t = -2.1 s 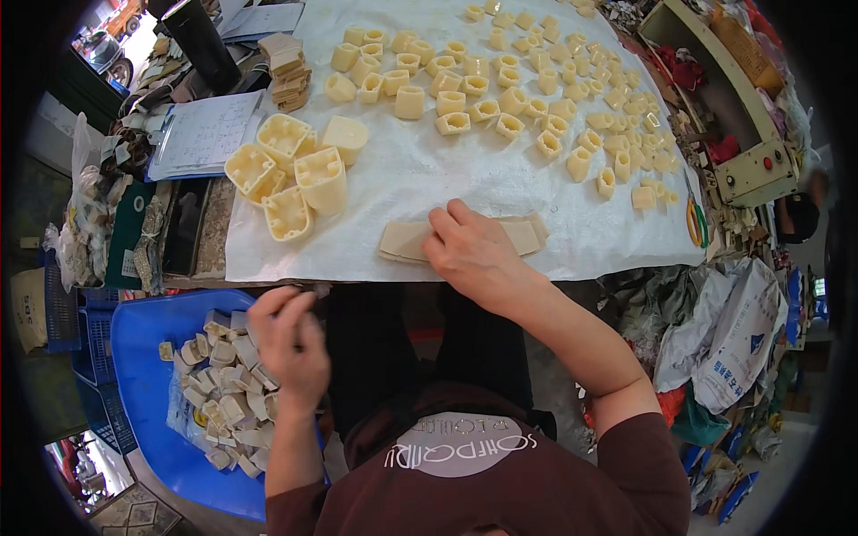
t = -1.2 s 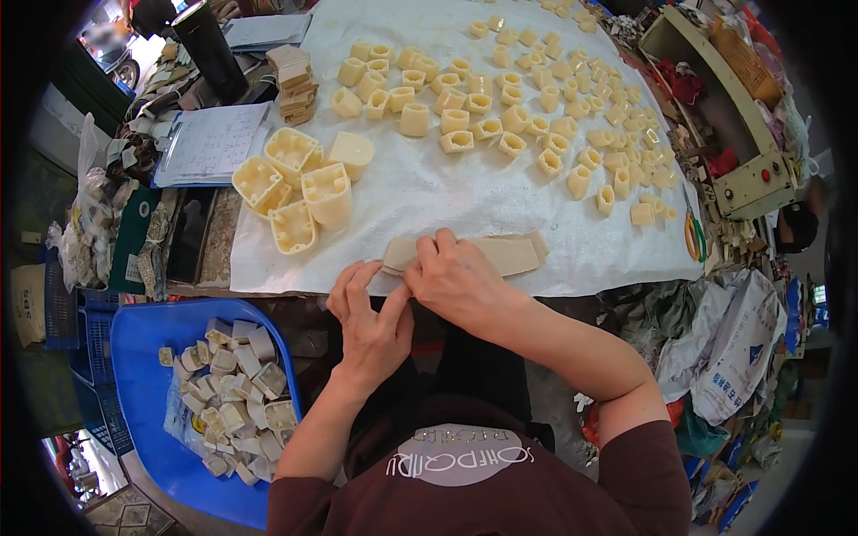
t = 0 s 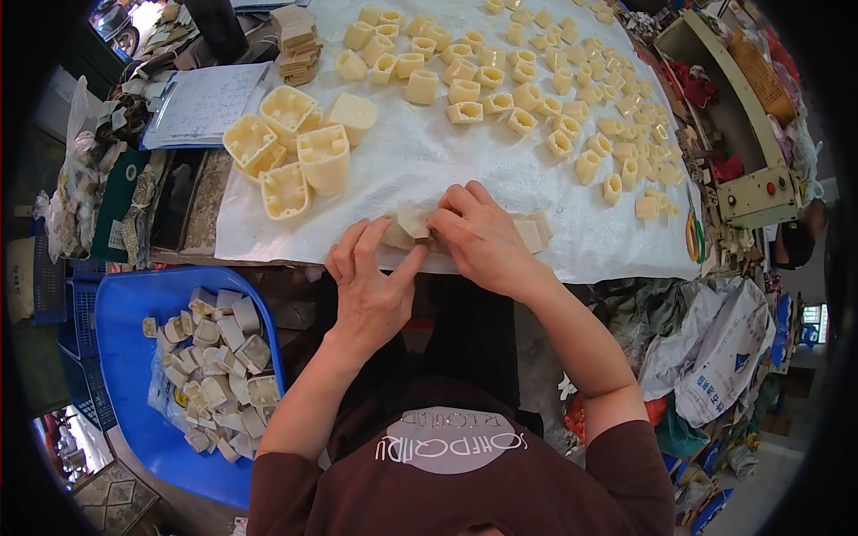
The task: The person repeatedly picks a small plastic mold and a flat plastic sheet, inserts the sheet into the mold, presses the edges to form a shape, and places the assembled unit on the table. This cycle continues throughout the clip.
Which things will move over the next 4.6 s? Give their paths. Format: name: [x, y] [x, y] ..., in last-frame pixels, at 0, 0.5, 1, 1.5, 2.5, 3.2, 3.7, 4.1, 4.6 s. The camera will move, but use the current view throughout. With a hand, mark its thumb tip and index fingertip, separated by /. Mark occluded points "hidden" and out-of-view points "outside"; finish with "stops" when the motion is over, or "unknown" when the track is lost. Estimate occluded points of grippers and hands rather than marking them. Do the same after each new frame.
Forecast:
beige flexible sheet strip: [449, 229] [440, 221] [652, 243] [620, 303] [466, 286] [470, 323] [460, 339] [458, 333] [467, 328]
cream plastic mold: [323, 150] [323, 150] [323, 150] [323, 150] [337, 159] [352, 244] [414, 317] [420, 321] [431, 320]
left hand: [396, 275]/[421, 250] [400, 265]/[418, 232] [400, 266]/[421, 234] [352, 178]/[350, 128] [330, 191]/[355, 153] [388, 279]/[358, 196] [418, 336]/[422, 300] [427, 340]/[430, 306] [435, 347]/[442, 309]
right hand: [451, 233]/[441, 226] [440, 238]/[438, 219] [673, 237]/[688, 232] [658, 279]/[656, 262] [477, 282]/[467, 249] [475, 309]/[477, 289] [455, 343]/[464, 327] [448, 335]/[459, 323] [452, 334]/[469, 320]

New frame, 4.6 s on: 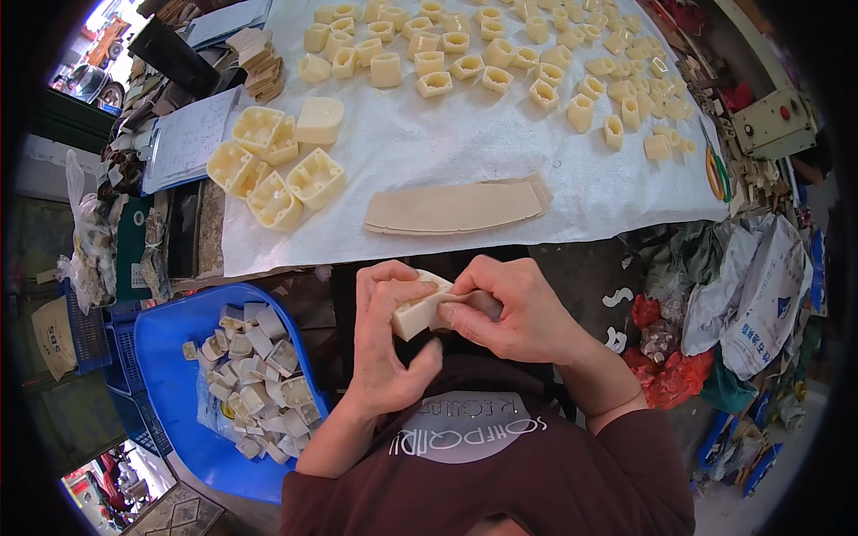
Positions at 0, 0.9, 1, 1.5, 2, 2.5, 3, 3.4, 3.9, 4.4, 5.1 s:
beige flexible sheet strip: [463, 307] [480, 295] [490, 294] [497, 290] [511, 276] [505, 272] [502, 272] [485, 308] [479, 299] [464, 299] [481, 327]
cream plastic mold: [421, 304] [411, 309] [413, 316] [432, 332] [437, 310] [440, 323] [430, 299] [443, 336] [439, 302] [450, 310] [458, 326]
left hand: [436, 330]/[431, 292] [429, 356]/[416, 322] [430, 364]/[417, 330] [429, 390]/[424, 354] [457, 358]/[433, 319] [449, 366]/[422, 347] [470, 335]/[417, 280] [455, 391]/[437, 336] [469, 334]/[409, 267] [469, 328]/[443, 275] [474, 367]/[473, 288]
right hand: [445, 316]/[463, 298] [469, 325]/[454, 258] [488, 304]/[470, 268] [482, 293]/[467, 282] [481, 291]/[461, 264] [484, 300]/[465, 271] [479, 295]/[474, 267] [478, 310]/[480, 296] [478, 300]/[493, 292] [475, 344]/[484, 303] [559, 331]/[454, 242]

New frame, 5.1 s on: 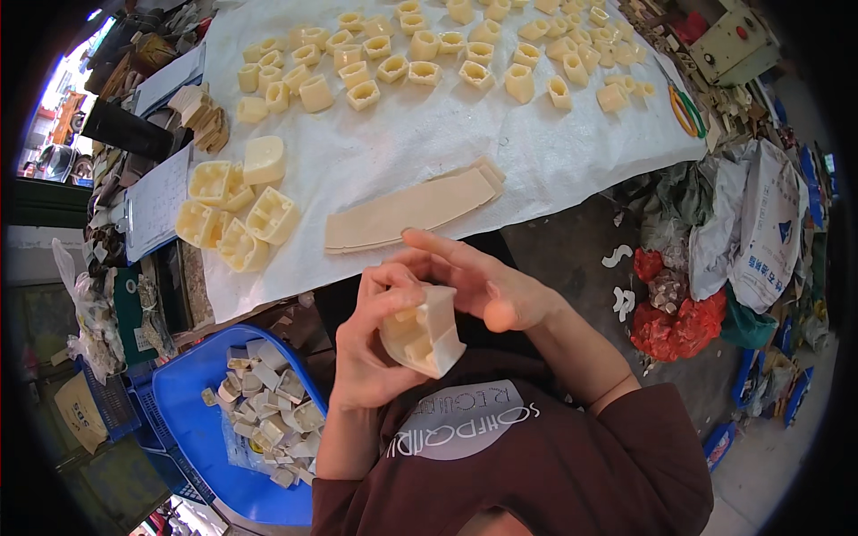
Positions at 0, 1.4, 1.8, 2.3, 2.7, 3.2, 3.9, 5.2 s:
cream plastic mold: [421, 331] [400, 295] [405, 310] [418, 321] [394, 302] [392, 295] [386, 280] [430, 324]
left hand: [450, 367]/[425, 292] [365, 300]/[380, 243] [378, 294]/[388, 243] [348, 291]/[390, 238] [364, 273]/[368, 228] [429, 302]/[364, 245] [399, 310]/[346, 235] [428, 332]/[423, 267]
right hand: [514, 321]/[400, 250] [403, 352]/[395, 251] [412, 363]/[389, 269] [408, 267]/[394, 283] [420, 310]/[386, 256] [426, 282]/[389, 253] [414, 318]/[376, 263] [437, 268]/[413, 288]

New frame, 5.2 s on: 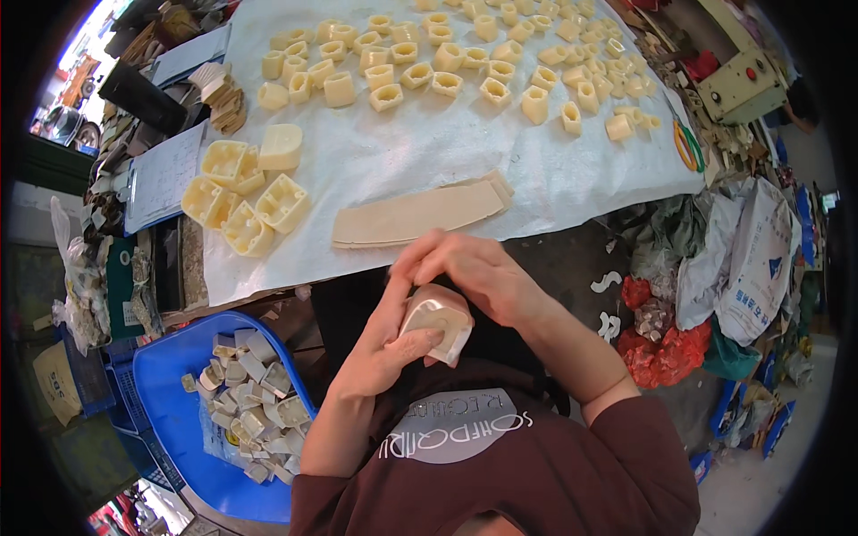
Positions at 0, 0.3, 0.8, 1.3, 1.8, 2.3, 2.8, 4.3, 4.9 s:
cream plastic mold: [437, 323] [433, 318] [417, 295] [225, 407] hidden hidden hidden hidden hidden
beige flexible sheet strip: [421, 213] [421, 213] [421, 213] [411, 215] [412, 215] [405, 216] [404, 216] [596, 226] [550, 248]
cream plastic mold: [283, 204] [283, 204] [283, 204] [283, 204] [283, 204] [283, 204] [283, 204] [290, 204] [310, 217]
left hand: [436, 330]/[432, 269] [437, 317]/[440, 274] [411, 292]/[410, 261] [229, 404]/[215, 397] [277, 317]/[271, 302] [363, 280]/[368, 259] [369, 271]/[383, 241] [304, 231]/[308, 193] [312, 238]/[290, 203]
right hand: [451, 269]/[424, 287] [431, 296]/[415, 288] [430, 303]/[409, 267] [404, 244]/[407, 231] [414, 220]/[406, 215] [400, 228]/[397, 219] [402, 217]/[398, 207] [621, 217]/[630, 193] [571, 242]/[578, 217]

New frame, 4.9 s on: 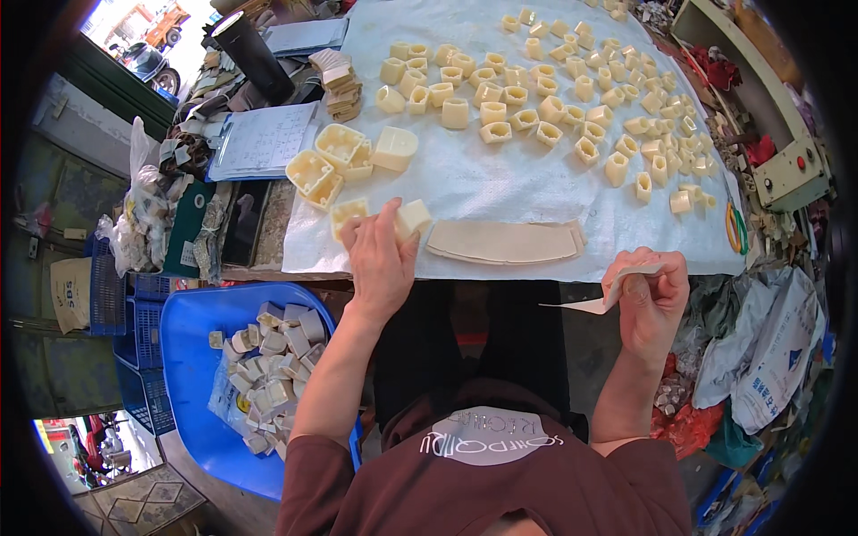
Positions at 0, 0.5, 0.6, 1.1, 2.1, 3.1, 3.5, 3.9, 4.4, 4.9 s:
beige flexible sheet strip: [613, 291] [557, 319] [550, 320] [550, 318] [509, 331] [519, 314] [536, 303] [536, 296] [545, 294] [544, 300]
cream plastic mold: [410, 220] [356, 217] [337, 215] [362, 245] [477, 322] [474, 312] [478, 338] [489, 342] [491, 331] [483, 315]
left hand: [403, 238]/[395, 202] [364, 235]/[326, 193] [352, 227]/[321, 193] [381, 266]/[367, 226] [474, 346]/[485, 314] [486, 355]/[475, 334] [475, 387]/[468, 362] [481, 390]/[472, 362] [496, 373]/[476, 340] [514, 348]/[468, 287]
right hand: [631, 287]/[639, 269] [560, 308]/[569, 290] [554, 308]/[563, 291] [552, 306]/[558, 293] [501, 333]/[514, 323] [491, 361]/[482, 298] [538, 312]/[522, 292] [529, 311]/[509, 291] [528, 313]/[514, 295] [521, 314]/[516, 293]

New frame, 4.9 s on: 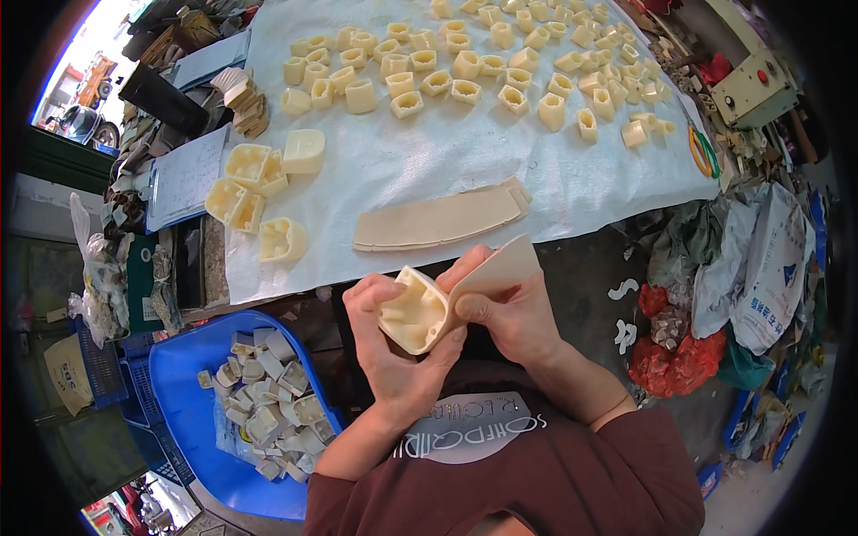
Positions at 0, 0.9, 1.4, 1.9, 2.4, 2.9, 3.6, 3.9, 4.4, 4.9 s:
beige flexible sheet strip: [485, 279] [460, 302] [457, 309] [467, 332] hidden hidden hidden hidden hidden hidden
cream plastic mold: [416, 311] [432, 309] [443, 319] [447, 333] [442, 294] [426, 303] [427, 318] [436, 324] [420, 304] [438, 297]
left hand: [465, 336]/[396, 283] [465, 335]/[405, 271] [473, 337]/[441, 287] [461, 384]/[448, 291] [464, 330]/[404, 248] [405, 320]/[391, 244] [413, 285]/[431, 255] [400, 297]/[426, 246] [402, 278]/[402, 238] [448, 335]/[413, 250]
right hand: [458, 301]/[452, 276] [470, 310]/[476, 294] [472, 334]/[451, 252] [524, 326]/[429, 261] [447, 306]/[425, 248] [431, 360]/[421, 259] [435, 374]/[417, 278] [446, 280]/[419, 279] [448, 308]/[420, 261] [465, 275]/[426, 254]

